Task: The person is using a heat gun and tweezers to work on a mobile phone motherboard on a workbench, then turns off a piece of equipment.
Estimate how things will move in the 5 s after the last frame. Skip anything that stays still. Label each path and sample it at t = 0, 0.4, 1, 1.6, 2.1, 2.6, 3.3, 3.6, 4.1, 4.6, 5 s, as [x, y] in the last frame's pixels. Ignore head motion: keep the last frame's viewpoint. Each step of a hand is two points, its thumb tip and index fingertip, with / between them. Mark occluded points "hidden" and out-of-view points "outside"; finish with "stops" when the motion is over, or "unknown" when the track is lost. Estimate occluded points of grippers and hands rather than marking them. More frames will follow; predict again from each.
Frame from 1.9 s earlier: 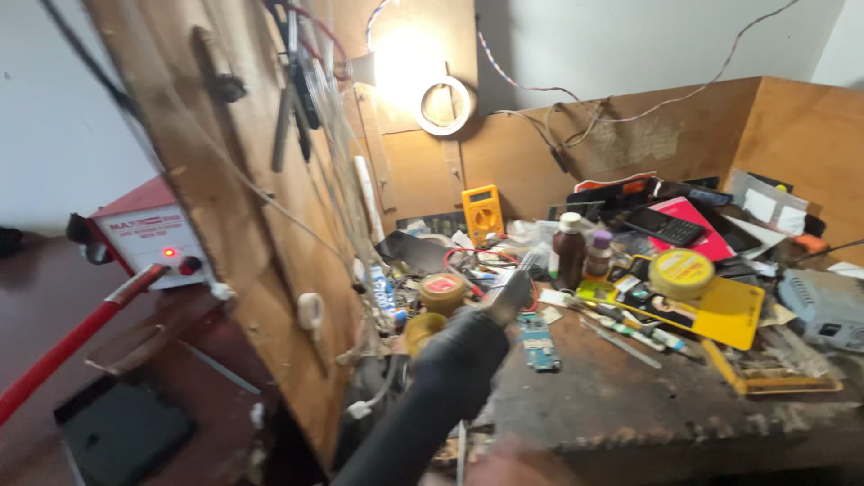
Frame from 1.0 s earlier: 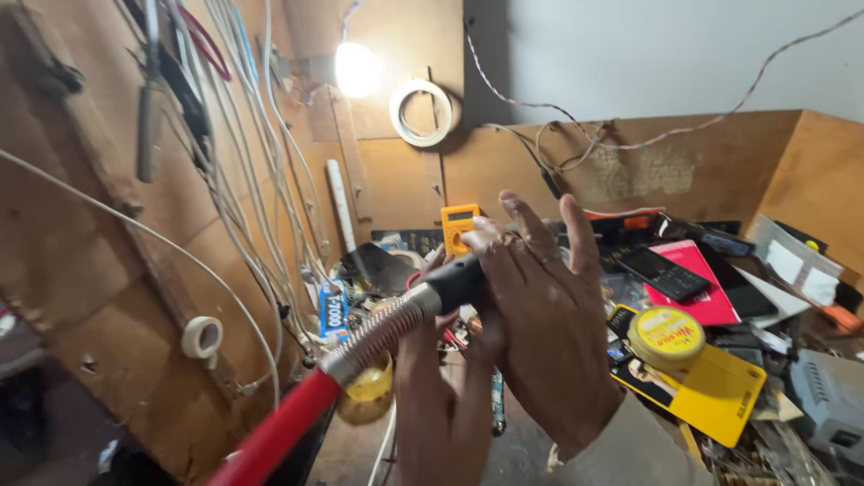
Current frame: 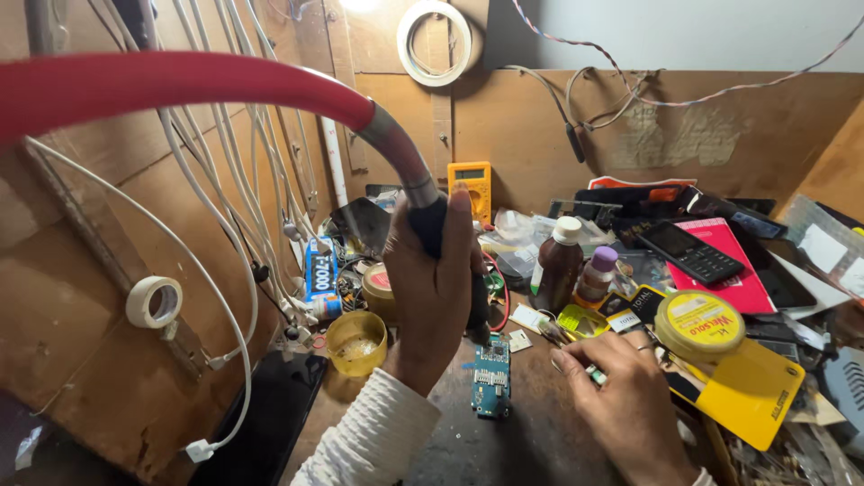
heat gun with black handle and red hose: [432, 232] [467, 234] [460, 236] [475, 232] [484, 223] [470, 220] [485, 215] [481, 227] [475, 220] [463, 222] [467, 225]
left hand: [465, 199]/[458, 222] [501, 200]/[494, 224] [496, 200]/[491, 215] [513, 199]/[498, 237] [517, 188]/[503, 226] [504, 179]/[497, 216] [517, 178]/[506, 215] [512, 187]/[502, 224] [506, 183]/[500, 226] stops
right hand: [559, 358]/[568, 353] [553, 347]/[560, 341] [547, 362]/[564, 361] [547, 339]/[556, 342] [549, 338]/[552, 338] [547, 336]/[557, 343] [538, 339]/[551, 347] [536, 343]/[547, 347] [546, 341]/[545, 319] [538, 338]/[543, 334] [539, 339]/[544, 334]

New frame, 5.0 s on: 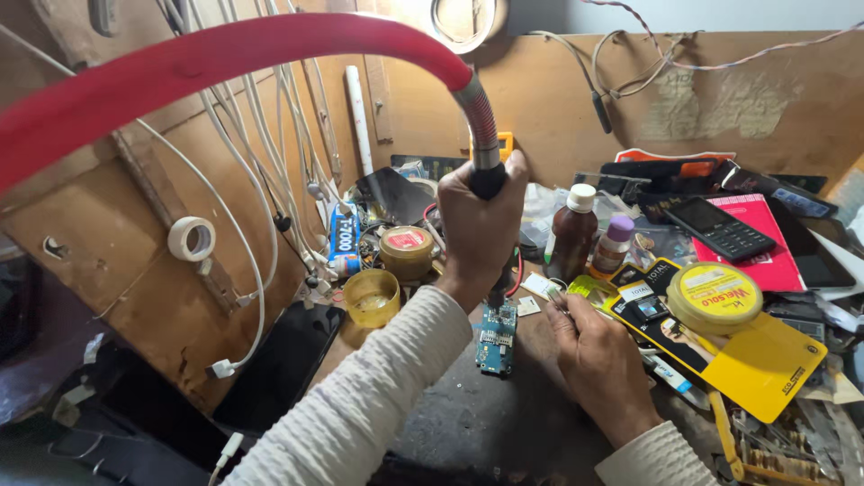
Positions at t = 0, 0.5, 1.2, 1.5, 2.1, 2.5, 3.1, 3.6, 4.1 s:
heat gun with black handle and red hose: [487, 190] [503, 193] [505, 193] [487, 202] [486, 188] [479, 194] [494, 194] [484, 196] [496, 197]

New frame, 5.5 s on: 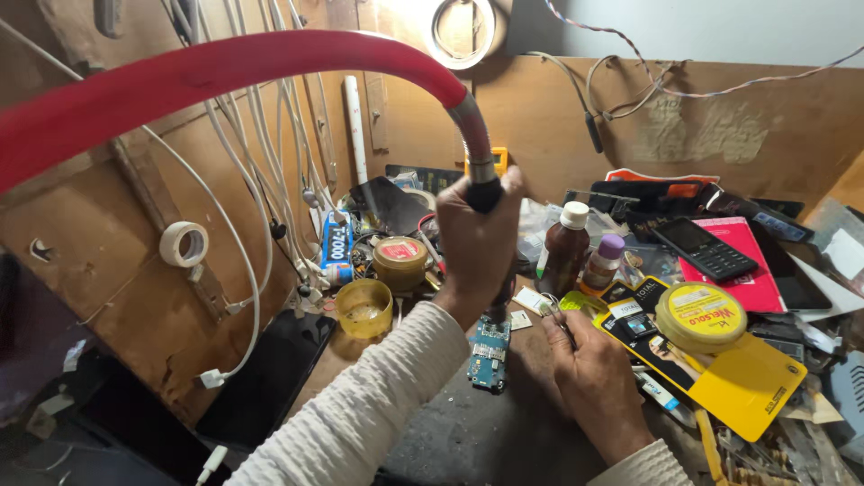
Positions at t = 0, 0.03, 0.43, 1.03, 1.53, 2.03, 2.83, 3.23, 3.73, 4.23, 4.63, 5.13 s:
heat gun with black handle and red hose: [483, 205] [487, 206] [493, 206] [487, 209] [493, 205] [501, 204] [483, 205] [489, 200] [477, 198] [478, 200] [476, 200] [485, 200]
metal tweezers: [560, 323] [561, 323] [561, 321] [564, 322] [564, 318] [563, 318] [558, 319] [566, 339] [550, 347] [553, 346] stops
right hand: [548, 321]/[556, 325] [548, 321]/[556, 326] [549, 321]/[557, 327] [552, 320]/[559, 325] [553, 317]/[560, 325] [553, 319]/[561, 327] [556, 325]/[551, 295] [549, 333]/[553, 325] [536, 345]/[538, 338] [537, 345]/[536, 336] [541, 346]/[542, 339] [544, 341]/[546, 334]

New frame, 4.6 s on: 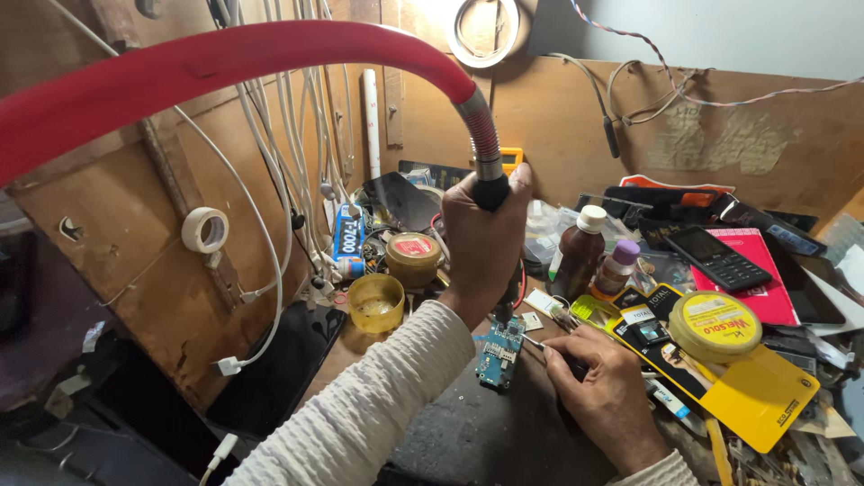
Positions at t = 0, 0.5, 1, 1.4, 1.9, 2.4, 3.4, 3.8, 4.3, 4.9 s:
heat gun with black handle and red hose: [491, 203] [500, 202] [498, 202] [499, 203] [500, 206] [504, 212] [512, 205] [514, 199] [495, 201] [499, 197]
left hand: [526, 171]/[519, 205] [535, 175]/[526, 210] [535, 171]/[525, 209] [537, 174]/[527, 208] [537, 176]/[531, 206] [541, 181]/[532, 214] [546, 175]/[537, 209] [549, 171]/[538, 212] [531, 172]/[525, 206] [534, 173]/[525, 211]
right hand: [550, 353]/[551, 346] [553, 348]/[555, 341] [548, 349]/[549, 341] [553, 344]/[556, 339] [561, 340]/[565, 336] [557, 340]/[562, 335] [560, 340]/[564, 335] [558, 338]/[564, 335] [562, 337]/[567, 333] [568, 348]/[571, 344]

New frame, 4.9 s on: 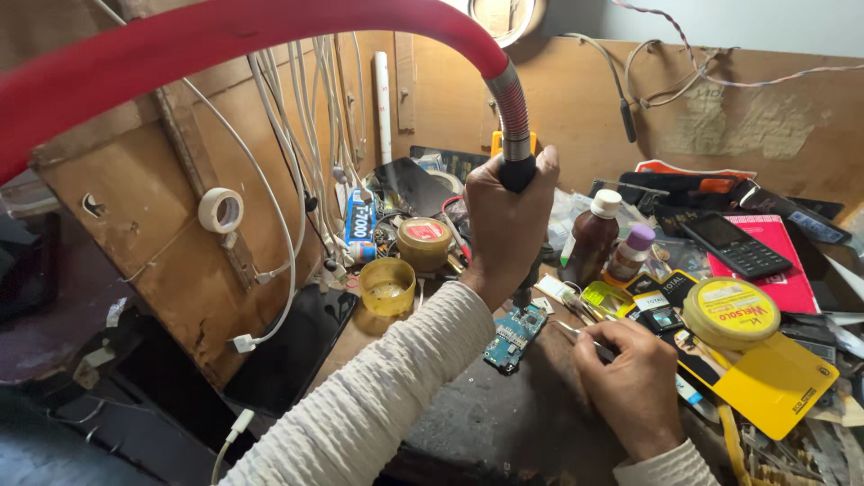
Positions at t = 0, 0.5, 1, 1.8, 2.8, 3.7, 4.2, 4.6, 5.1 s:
heat gun with black handle and red hose: [517, 182] [522, 185] [515, 176] [521, 184] [529, 199] [538, 196] [524, 191] [521, 193] [496, 197]
left hand: [553, 158]/[544, 197] [559, 158]/[548, 198] [553, 143]/[541, 184] [561, 155]/[549, 195] [566, 169]/[553, 205] [571, 168]/[560, 204] [564, 160]/[554, 197] [562, 164]/[552, 201] [537, 166]/[531, 199]
right hand: [584, 336]/[587, 332] [578, 328]/[581, 323] [559, 337]/[560, 326] [584, 329]/[587, 322] stops

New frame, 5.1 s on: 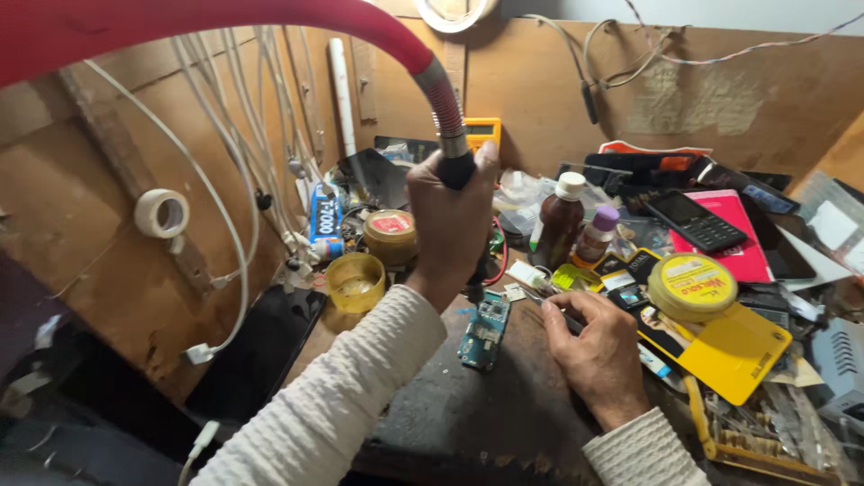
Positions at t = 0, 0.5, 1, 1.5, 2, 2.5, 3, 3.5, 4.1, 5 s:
heat gun with black handle and red hose: [456, 181] [482, 175] [468, 179] [484, 178] [486, 172] [495, 184] [494, 171] [484, 183] [476, 167] [495, 189]
left hand: [496, 147]/[492, 181] [516, 146]/[507, 183] [507, 145]/[499, 180] [516, 147]/[508, 182] [526, 141]/[519, 178] [527, 154]/[521, 189] [530, 141]/[520, 180] [520, 148]/[516, 181] [515, 137]/[510, 173] [527, 155]/[523, 190]

